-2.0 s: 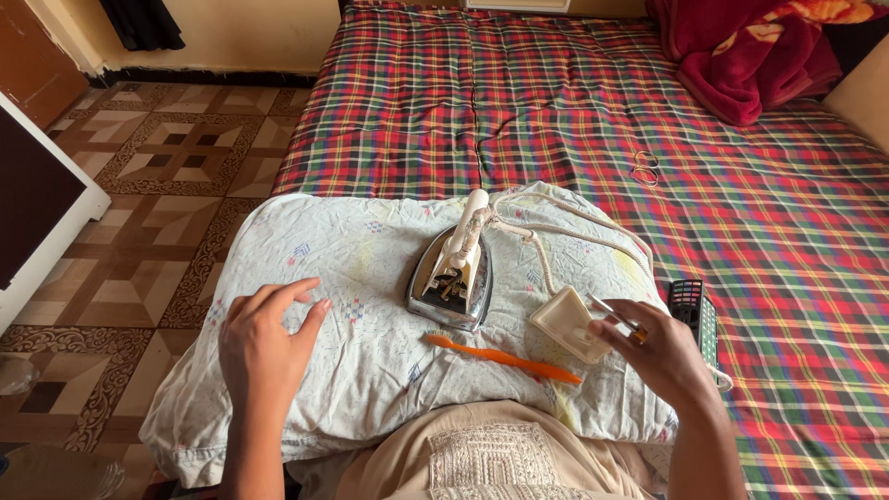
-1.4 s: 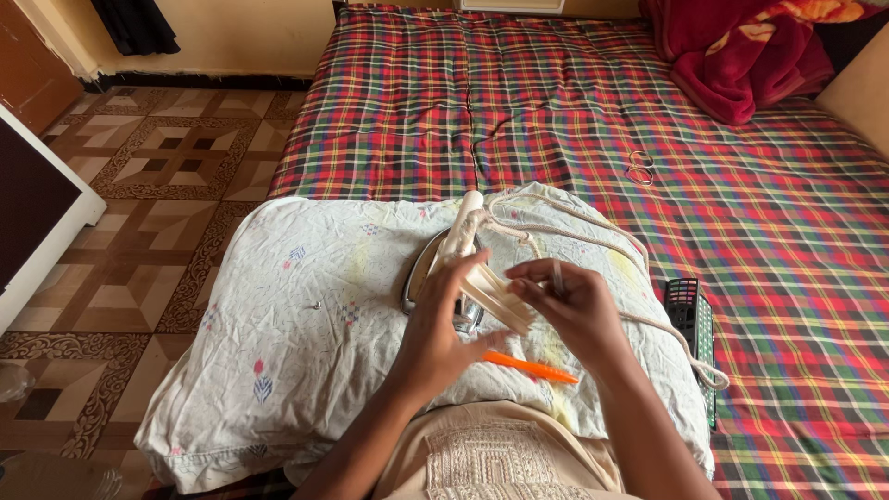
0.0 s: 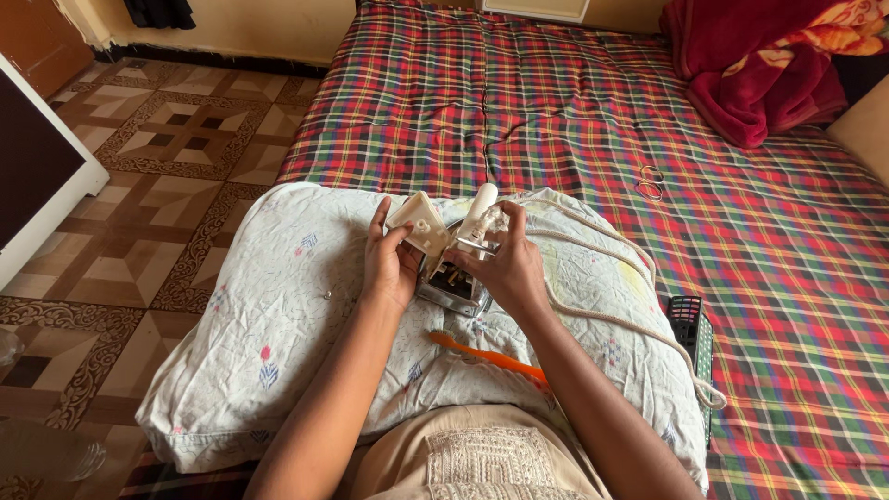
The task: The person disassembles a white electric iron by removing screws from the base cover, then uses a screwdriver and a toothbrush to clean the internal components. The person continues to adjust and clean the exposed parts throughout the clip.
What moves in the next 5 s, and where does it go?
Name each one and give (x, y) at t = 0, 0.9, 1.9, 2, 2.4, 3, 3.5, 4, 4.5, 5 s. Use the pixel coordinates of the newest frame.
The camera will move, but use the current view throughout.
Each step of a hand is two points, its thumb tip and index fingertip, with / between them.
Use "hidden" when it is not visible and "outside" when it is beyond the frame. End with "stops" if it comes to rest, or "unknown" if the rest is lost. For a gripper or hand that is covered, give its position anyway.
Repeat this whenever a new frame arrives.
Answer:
white electric iron: (463, 261) (489, 288) (497, 291) (496, 291) (496, 291) (517, 241) (510, 239) (501, 258) (508, 270) (508, 275)
white plastic cover plate: (420, 225) (432, 255) (447, 259) stops
yellow-handled screwdriver: (482, 249) (529, 295) (608, 300) (605, 304) (566, 326) (579, 269) (575, 255) (640, 277) (595, 299) (552, 298)
left hand: (407, 225)/(389, 198) (426, 238)/(409, 212) (456, 339)/(491, 269) (453, 346)/(490, 269) (471, 359)/(500, 267) (506, 296)/(466, 199) (504, 306)/(487, 240) (508, 316)/(488, 251) (513, 323)/(491, 259) (507, 325)/(492, 261)
right hand: (447, 258)/(501, 207) (508, 306)/(523, 234) (607, 310)/(618, 265) (599, 308)/(612, 268) (549, 314)/(541, 314) (546, 274)/(569, 250) (544, 257)/(561, 231) (630, 252)/(590, 243) (574, 275)/(549, 271) (532, 282)/(540, 279)

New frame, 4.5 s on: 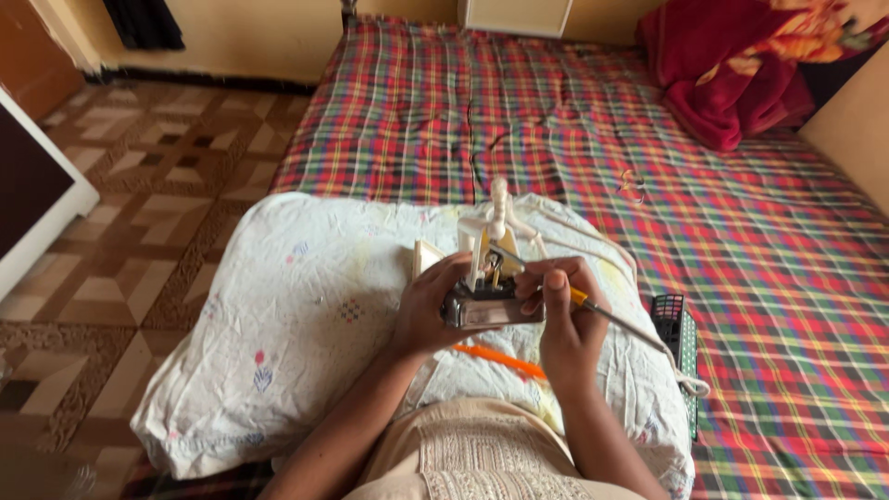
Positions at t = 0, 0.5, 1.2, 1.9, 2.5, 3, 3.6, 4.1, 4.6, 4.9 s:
yellow-handled screwdriver: (578, 297) (538, 298) (520, 304) (567, 315) (555, 321) (569, 316) (575, 318) (568, 313) (578, 314) (575, 316)
right hand: (556, 274)/(534, 272) (517, 283)/(525, 281) (499, 292)/(507, 290) (544, 296)/(542, 294) (531, 301)/(528, 296) (544, 293)/(542, 296) (550, 294)/(543, 299) (545, 294)/(537, 296) (554, 296)/(544, 298) (558, 300)/(565, 294)

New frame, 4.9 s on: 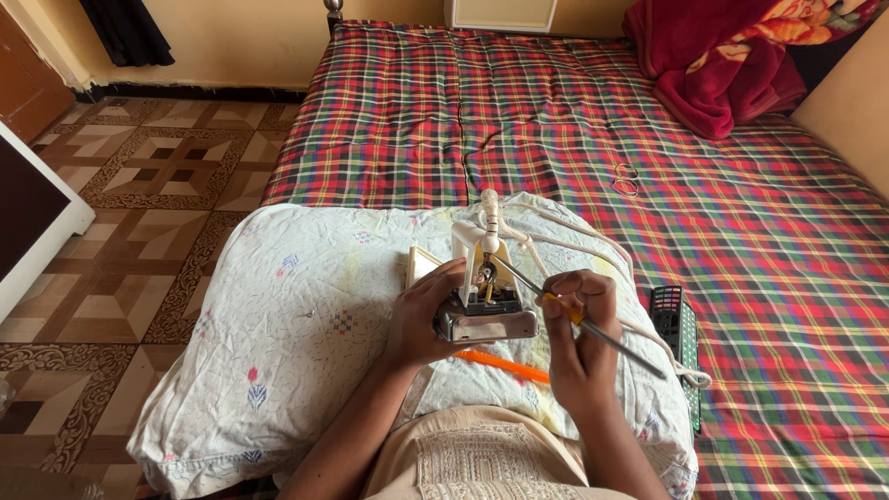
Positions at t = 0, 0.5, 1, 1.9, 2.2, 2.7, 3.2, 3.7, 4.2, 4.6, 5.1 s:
white electric iron: (488, 283) (488, 284) (488, 284) (492, 287) (492, 287) (492, 290) (491, 290) (490, 290) (491, 291) (485, 298) (481, 312)
yellow-handled screwdriver: (571, 314) (564, 314) (567, 313) (576, 319) (573, 319) (553, 318) (585, 307) (600, 318) (583, 320) (589, 325) (569, 336)
left hand: (496, 330)/(478, 275) (496, 332)/(478, 273) (496, 332)/(478, 275) (494, 328)/(480, 278) (494, 328)/(479, 278) (492, 325)/(480, 280) (486, 326)/(476, 281) (485, 324)/(474, 281) (485, 327)/(474, 282) (485, 339)/(475, 289) (473, 354)/(469, 303)
right hand: (553, 299)/(560, 292) (541, 305)/(550, 303) (544, 302)/(556, 303) (555, 301)/(569, 307) (553, 302)/(565, 308) (532, 304)/(548, 307) (558, 297)/(566, 292) (581, 305)/(572, 312) (562, 309)/(556, 314) (566, 314)/(557, 318) (546, 325)/(537, 332)

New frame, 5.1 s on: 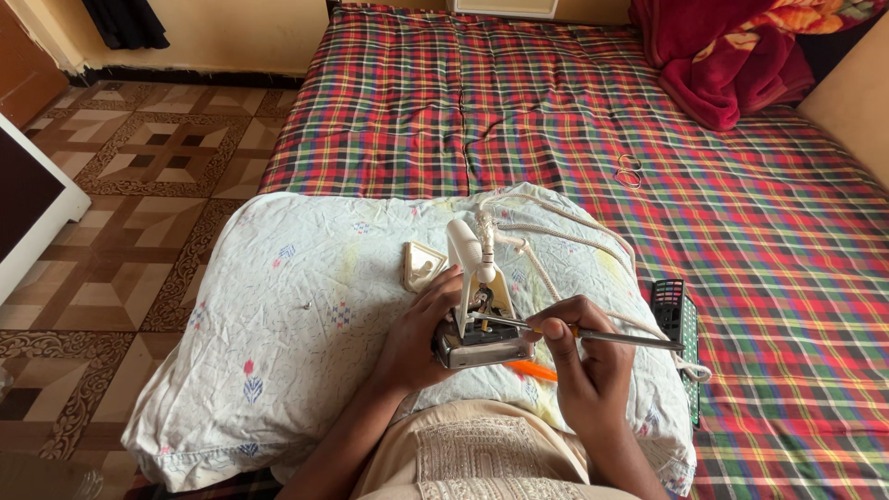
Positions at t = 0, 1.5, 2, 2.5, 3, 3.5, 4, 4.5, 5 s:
yellow-handled screwdriver: (571, 331) (544, 329) (585, 312) (557, 339) (548, 352) stops
orange toothbrush: (528, 368) (528, 368) (528, 368) (528, 368) (556, 359) (546, 350) (557, 347) (591, 344) (596, 346)
right hand: (547, 318)/(538, 325) (510, 325)/(517, 293) (570, 294)/(561, 276) (532, 344)/(530, 335) (597, 367)/(578, 345) (601, 351)/(592, 338) (609, 346)/(600, 333) (643, 346)/(634, 332) (639, 347)/(631, 331)

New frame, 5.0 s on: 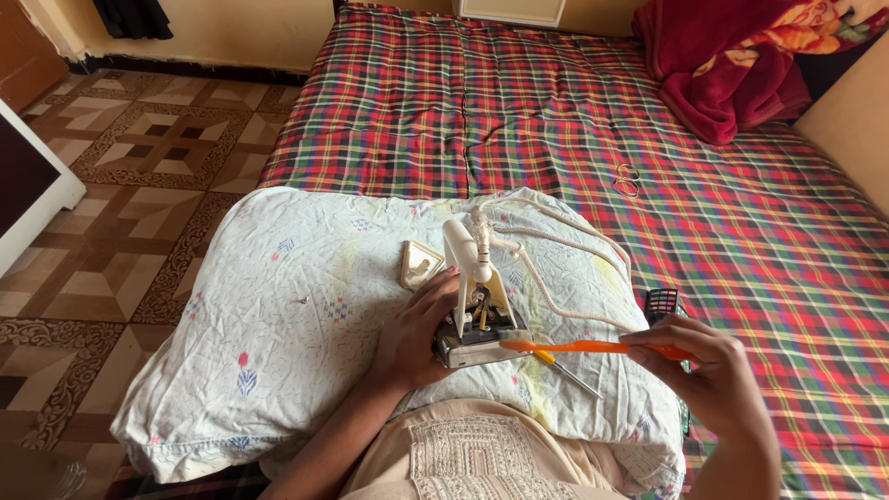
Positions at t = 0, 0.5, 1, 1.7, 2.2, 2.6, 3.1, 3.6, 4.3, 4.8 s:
white electric iron: (479, 304) (472, 305) (469, 308) (451, 300) (461, 304) stops
orange toothbrush: (594, 346) (580, 348) (573, 349) (506, 318) (489, 377) (504, 389) (483, 375) (474, 390) (480, 374) (484, 380)
left hand: (475, 344)/(468, 290) (469, 343)/(460, 288) (467, 344)/(457, 293) (462, 332)/(437, 272) (461, 330)/(439, 274) (466, 330)/(449, 282) (465, 329)/(449, 277) (462, 324)/(447, 273) (462, 328)/(442, 272) (463, 333)/(442, 276)
right hand: (632, 355)/(625, 339) (612, 351)/(603, 338) (609, 352)/(600, 337) (557, 350)/(537, 327) (512, 418)/(469, 387) (476, 427)/(482, 384) (455, 423)/(461, 378) (433, 427)/(446, 371) (449, 394)/(452, 356) (453, 394)/(453, 354)

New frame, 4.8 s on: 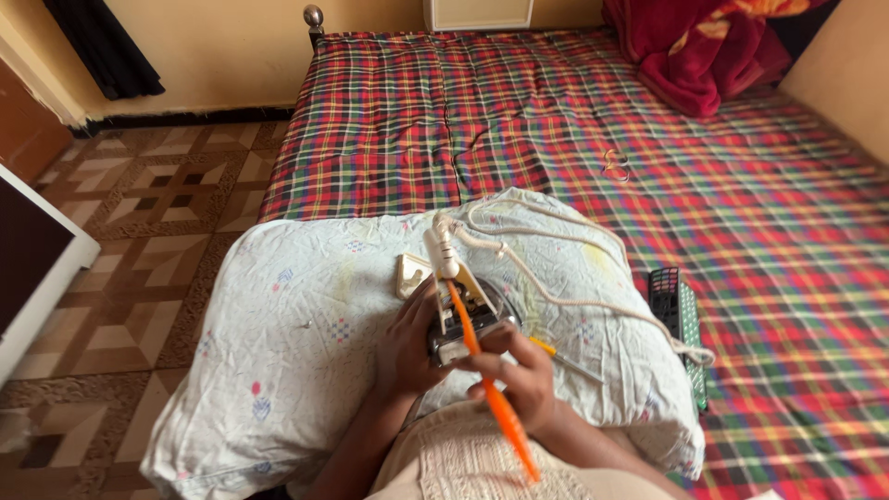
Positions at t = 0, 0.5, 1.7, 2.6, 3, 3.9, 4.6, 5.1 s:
orange toothbrush: (488, 379) (524, 333) (547, 353) (560, 342) (555, 337) (551, 334) (549, 342) (554, 347)
right hand: (464, 397)/(460, 358) (516, 332)/(502, 317) (545, 366)/(536, 359) (557, 356)/(550, 346) (557, 351)/(552, 340) (550, 346)/(547, 339) stops

